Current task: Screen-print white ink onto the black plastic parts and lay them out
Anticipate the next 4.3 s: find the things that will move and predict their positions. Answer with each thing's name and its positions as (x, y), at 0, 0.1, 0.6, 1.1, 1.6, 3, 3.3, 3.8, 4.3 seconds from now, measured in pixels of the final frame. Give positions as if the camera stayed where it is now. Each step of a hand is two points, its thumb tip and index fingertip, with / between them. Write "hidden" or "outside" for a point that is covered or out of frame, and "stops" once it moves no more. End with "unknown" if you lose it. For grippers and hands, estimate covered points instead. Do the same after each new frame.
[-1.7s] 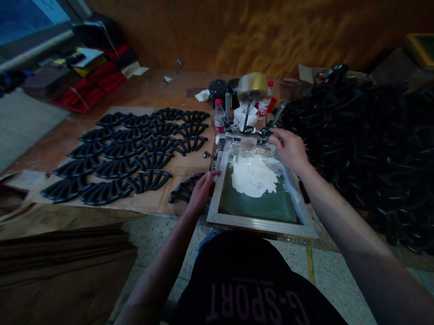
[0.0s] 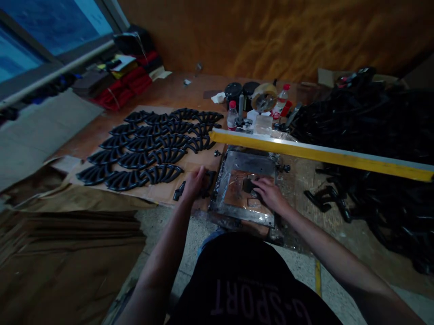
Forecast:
aluminium screen-printing frame: (302, 152) (302, 152) (263, 189) (258, 187) (258, 189) (241, 134) stops
small wooden squeegee: (259, 152) (259, 152) (259, 152) (254, 188) (255, 184) hidden hidden hidden hidden
black plastic handle: (179, 191) (179, 191) (179, 191) (179, 191) (179, 191) (169, 192) (169, 192) (169, 164) (178, 153)
fan-shaped bunch of black plastic handles: (198, 186) (198, 186) (198, 186) (198, 186) (198, 186) (194, 184) (194, 183) (194, 164) (198, 157)
left hand: (205, 166)/(210, 173) (207, 155)/(214, 158) (222, 180)/(226, 177) (227, 191)/(226, 183) (227, 190)/(225, 183) (197, 195)/(194, 189) (200, 189)/(197, 189) (197, 170)/(196, 171) (198, 166)/(196, 162)
right hand: (257, 188)/(251, 183) (253, 189)/(247, 185) (292, 160)/(292, 156) (259, 191)/(253, 191) (255, 188)/(248, 182) (205, 187)/(205, 186) (201, 188)/(202, 187) (202, 174)/(201, 171) (205, 170)/(202, 166)

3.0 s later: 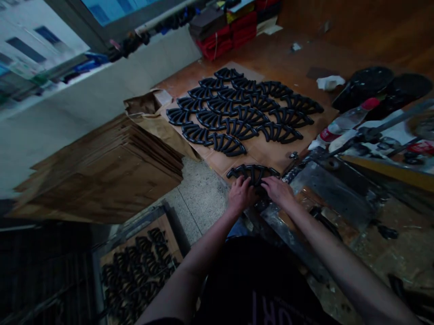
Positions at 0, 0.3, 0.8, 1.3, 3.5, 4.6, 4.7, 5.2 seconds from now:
aluminium screen-printing frame: (397, 167) (397, 167) (397, 167) (397, 167) (397, 167) (341, 233) (336, 229) (341, 236)
small wooden squeegee: hidden hidden hidden hidden hidden (372, 201) (368, 205) (360, 242)
black plastic handle: (234, 173) (232, 171) (246, 144) (261, 137) hidden hidden hidden hidden
black plastic handle: (324, 221) (324, 221) (324, 221) (324, 221) hidden (265, 183) stops
fan-shaped bunch of black plastic handles: (254, 175) (253, 174) (264, 155) (272, 150) stops
left hand: (251, 187)/(249, 178) (255, 182)/(250, 178) (264, 162)/(260, 162) (265, 158)/(264, 151) unknown
right hand: (263, 184)/(261, 182) (257, 182)/(256, 180) (266, 168)/(264, 163) (273, 168)/(270, 161) outside (396, 222)/(433, 209) (352, 210)/(362, 199) (340, 240)/(327, 231)

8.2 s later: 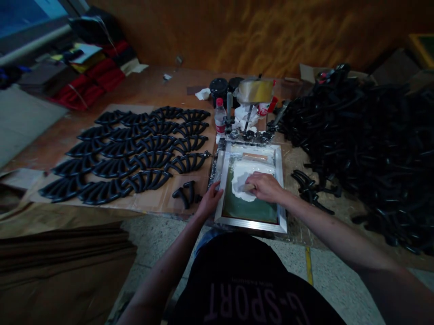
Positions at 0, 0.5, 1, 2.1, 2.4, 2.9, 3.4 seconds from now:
aluminium screen-printing frame: (252, 185) (254, 185) (291, 156) (288, 154) (278, 169) (251, 185) (251, 186)
small wooden squeegee: (249, 185) (252, 152) hidden hidden hidden (250, 166) (249, 192)
black plastic handle: hidden hidden (250, 184) (197, 193) (179, 196) stops
left hand: (223, 190)/(220, 183) (220, 183)/(219, 175) (218, 153)/(226, 153) unknown
right hand: (251, 191)/(247, 193) (258, 153)/(259, 137) (252, 188)/(255, 186) (249, 190)/(242, 185) (259, 188)/(252, 182) (247, 173)/(245, 169) (251, 193)/(245, 192)

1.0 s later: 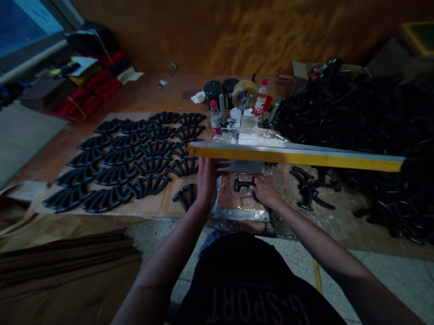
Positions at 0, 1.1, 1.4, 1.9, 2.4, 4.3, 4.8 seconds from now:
aluminium screen-printing frame: (285, 153) (284, 151) (274, 167) (250, 185) (250, 185) (288, 150) (279, 164)
small wooden squeegee: hidden hidden hidden (241, 166) (243, 192) hidden hidden
black plastic handle: (244, 184) (191, 196) (172, 200) stops
black plastic handle: hidden (241, 187) (242, 188) hidden hidden (168, 201) (167, 202)
black plastic handle: hidden hidden hidden hidden hidden (267, 174) (244, 185)
right hand: (250, 187)/(253, 185) (247, 189)/(240, 185) (257, 187)/(250, 182) (244, 173)/(242, 169) (249, 193)/(243, 192) (272, 173)/(268, 168) (260, 184)/(255, 180)

